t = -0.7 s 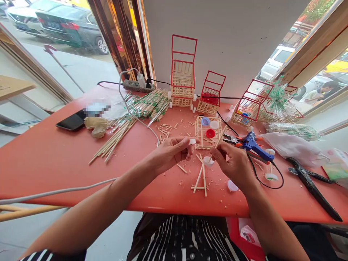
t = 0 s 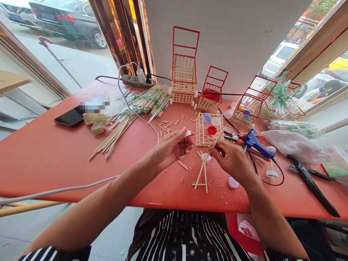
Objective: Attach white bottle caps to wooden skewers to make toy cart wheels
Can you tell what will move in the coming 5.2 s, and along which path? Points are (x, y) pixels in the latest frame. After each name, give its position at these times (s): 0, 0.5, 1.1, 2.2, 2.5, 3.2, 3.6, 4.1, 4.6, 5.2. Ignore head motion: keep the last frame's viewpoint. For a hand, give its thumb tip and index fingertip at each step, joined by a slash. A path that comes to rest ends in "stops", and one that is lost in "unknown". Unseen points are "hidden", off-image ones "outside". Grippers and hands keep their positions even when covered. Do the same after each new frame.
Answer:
white bottle cap: (188, 133) (191, 138) (191, 140) (193, 148) (192, 161) stops
white bottle cap: (206, 157) (212, 154) (220, 151) (225, 153) (228, 156) (215, 158) (237, 136) (250, 134) (234, 153) (225, 152)
wooden skewer: (216, 141) (223, 143) (233, 139) (237, 140) (245, 140) (233, 140) (257, 129) (272, 128) (249, 136) (239, 141)
left hand: (193, 127)/(194, 135) (196, 135)/(194, 141) (200, 139)/(198, 142) (203, 156)/(199, 148) (193, 166)/(199, 162) (215, 180)/(218, 177) (188, 132)/(186, 145) (115, 87)/(125, 94) (145, 116)/(156, 107) (177, 139)/(180, 137)
right hand: (209, 147)/(214, 155) (216, 147)/(215, 149) (226, 144)/(223, 146) (233, 141)/(233, 147) (240, 137)/(240, 147) (233, 136)/(228, 144) (261, 124)/(254, 129) (280, 121)/(272, 130) (242, 137)/(243, 145) (234, 143)/(232, 147)

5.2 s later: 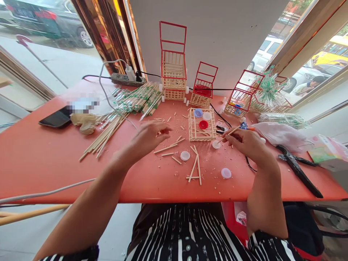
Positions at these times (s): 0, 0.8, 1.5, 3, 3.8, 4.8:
white bottle cap: (217, 144) (207, 144) (191, 148) (192, 144) stops
wooden skewer: (229, 133) (230, 134) (217, 143) (217, 144) (215, 143) (213, 143)
left hand: (169, 134)/(172, 132) (187, 151)/(189, 142) (194, 158)/(199, 139) (193, 143)/(196, 145) (192, 143)/(193, 148) (195, 144)/(192, 148)
right hand: (225, 135)/(223, 140) (223, 136)/(218, 137) (208, 147)/(203, 147) (208, 145)/(201, 147) (207, 145)/(200, 146) (207, 145)/(200, 145)

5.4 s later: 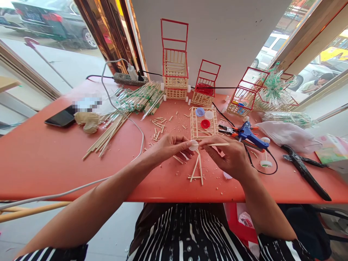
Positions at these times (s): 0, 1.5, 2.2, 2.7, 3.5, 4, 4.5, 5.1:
white bottle cap: (194, 145) (194, 147) (193, 147) (194, 147) (195, 152) stops
left hand: (199, 143)/(193, 149) (200, 143)/(194, 152) (200, 144)/(194, 152) (200, 144)/(195, 152) (200, 153)/(195, 158) stops

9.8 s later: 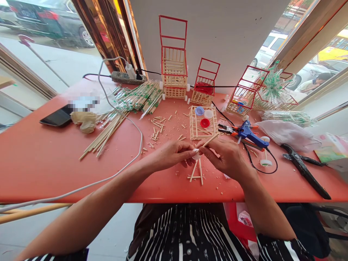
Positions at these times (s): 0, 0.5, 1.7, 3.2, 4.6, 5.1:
wooden skewer: (208, 141) (208, 141) (207, 141) (203, 143) (204, 134) (203, 135)
left hand: (203, 152)/(196, 160) (203, 153)/(196, 160) (203, 153)/(197, 160) (199, 156)/(194, 162) (199, 157)/(198, 153) (203, 164)/(200, 157)

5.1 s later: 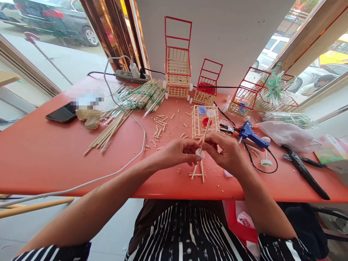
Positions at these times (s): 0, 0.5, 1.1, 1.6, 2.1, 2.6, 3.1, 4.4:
white bottle cap: (200, 154) (198, 151) (197, 148) (197, 147) (196, 146) (197, 145) (196, 146) (219, 143)
wooden skewer: (206, 133) (209, 134) (214, 134) (220, 139) (221, 139) (220, 138) (218, 139) (235, 128)
left hand: (205, 161)/(202, 155) (202, 160)/(200, 149) (202, 157)/(198, 146) (202, 155)/(196, 143) (201, 155)/(194, 144) (200, 154)/(203, 137) (201, 155)/(204, 144) (198, 152)/(201, 146)
right hand: (202, 143)/(205, 149) (203, 143)/(205, 147) (205, 142)/(205, 145) (203, 144)/(204, 147) (204, 145)/(202, 146) (203, 143)/(202, 145) (202, 144)/(201, 147) (223, 135)/(222, 139)

